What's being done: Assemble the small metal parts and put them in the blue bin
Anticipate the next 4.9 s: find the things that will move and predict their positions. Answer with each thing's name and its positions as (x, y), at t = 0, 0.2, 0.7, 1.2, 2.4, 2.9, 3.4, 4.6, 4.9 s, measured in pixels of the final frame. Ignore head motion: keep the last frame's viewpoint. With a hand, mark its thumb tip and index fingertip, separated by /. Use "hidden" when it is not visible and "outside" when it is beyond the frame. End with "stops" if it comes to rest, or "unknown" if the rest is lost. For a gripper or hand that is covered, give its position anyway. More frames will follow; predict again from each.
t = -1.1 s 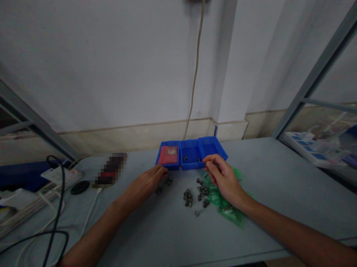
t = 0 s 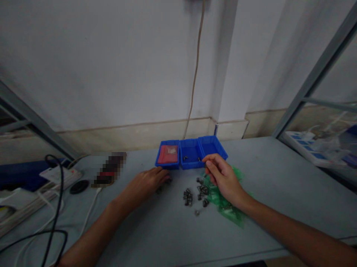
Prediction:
thin dark metal screw: (208, 165) (206, 166) (207, 166) (202, 170) (202, 170) (203, 165) stops
left hand: (166, 179)/(168, 177) (172, 184)/(172, 175) (168, 180)/(168, 180) (169, 181)/(168, 180) (173, 182)/(170, 179) (171, 180)/(169, 179) (171, 180)/(169, 181) (172, 182)/(169, 180) (172, 185)/(169, 180)
right hand: (207, 161)/(203, 162) (206, 161)/(202, 163) (207, 161)/(203, 163) (202, 171)/(197, 169) (201, 171)/(198, 169) (204, 163)/(200, 162) (205, 163)/(202, 165) (206, 161)/(202, 161) (205, 160)/(202, 160)

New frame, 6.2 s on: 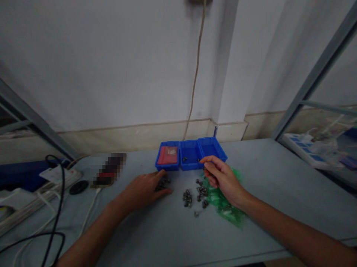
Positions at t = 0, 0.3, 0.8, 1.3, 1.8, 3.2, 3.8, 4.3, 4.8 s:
left hand: (170, 190)/(166, 178) (172, 183)/(169, 182) (169, 180)/(168, 179) (165, 183)/(165, 182) (169, 179)/(165, 180) (171, 182)/(167, 179) (170, 180)/(166, 182) stops

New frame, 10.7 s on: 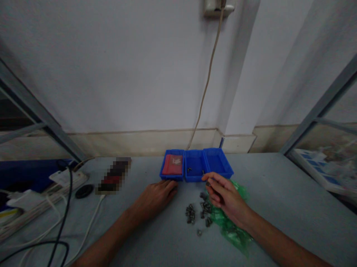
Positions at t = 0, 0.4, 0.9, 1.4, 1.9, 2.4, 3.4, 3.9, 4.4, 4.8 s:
thin dark metal screw: (207, 182) (205, 181) (207, 179) (207, 177) (206, 181) (206, 181) (201, 176) (207, 178) (212, 174) (210, 176)
left hand: (175, 191)/(177, 189) (175, 192)/(177, 190) (176, 191)/(176, 191) (174, 193)/(175, 192) (175, 195)/(176, 190) (172, 197)/(177, 189) (173, 194)/(173, 194) (174, 194)/(174, 191) stops
right hand: (208, 179)/(204, 181) (207, 179)/(203, 178) (206, 179)/(204, 179) (208, 176)/(204, 173) (206, 184)/(202, 181) (206, 180)/(202, 181) (199, 180)/(199, 174) (204, 180)/(206, 176) (212, 172)/(208, 171) (211, 173)/(208, 174)

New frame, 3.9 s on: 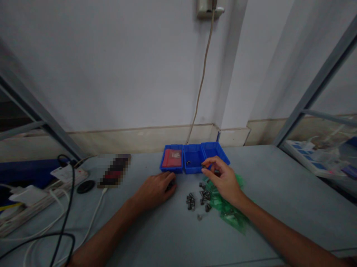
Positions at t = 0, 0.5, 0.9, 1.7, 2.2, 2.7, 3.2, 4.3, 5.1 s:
right hand: (202, 169)/(204, 165) (209, 161)/(206, 161) (208, 161)/(205, 164) (205, 168)/(203, 165) (204, 168)/(205, 165) (209, 162)/(206, 162) (202, 172)/(201, 169) (205, 163)/(202, 163) (203, 164)/(200, 166)

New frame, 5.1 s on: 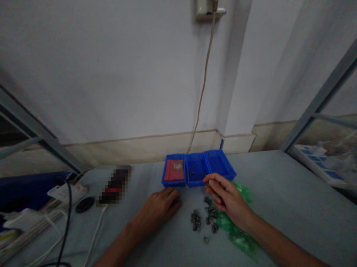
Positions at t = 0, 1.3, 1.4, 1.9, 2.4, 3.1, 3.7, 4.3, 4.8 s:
thin dark metal screw: (208, 184) (209, 181) (210, 180) (209, 179) (206, 183) (210, 177) (205, 182) (200, 178) (200, 178)
left hand: (180, 203)/(180, 201) (179, 202)/(177, 201) (180, 202)/(177, 201) (179, 202)/(177, 201) (179, 201)/(177, 201) (181, 203)/(179, 200) (181, 201)/(180, 202) (182, 202)/(182, 199) (184, 198)/(186, 197)
right hand: (209, 180)/(205, 182) (210, 178)/(205, 177) (210, 177)/(206, 178) (207, 180)/(205, 178) (207, 185)/(203, 182) (212, 174)/(209, 175) (205, 186)/(203, 181) (201, 198)/(202, 194) (205, 199)/(201, 200)

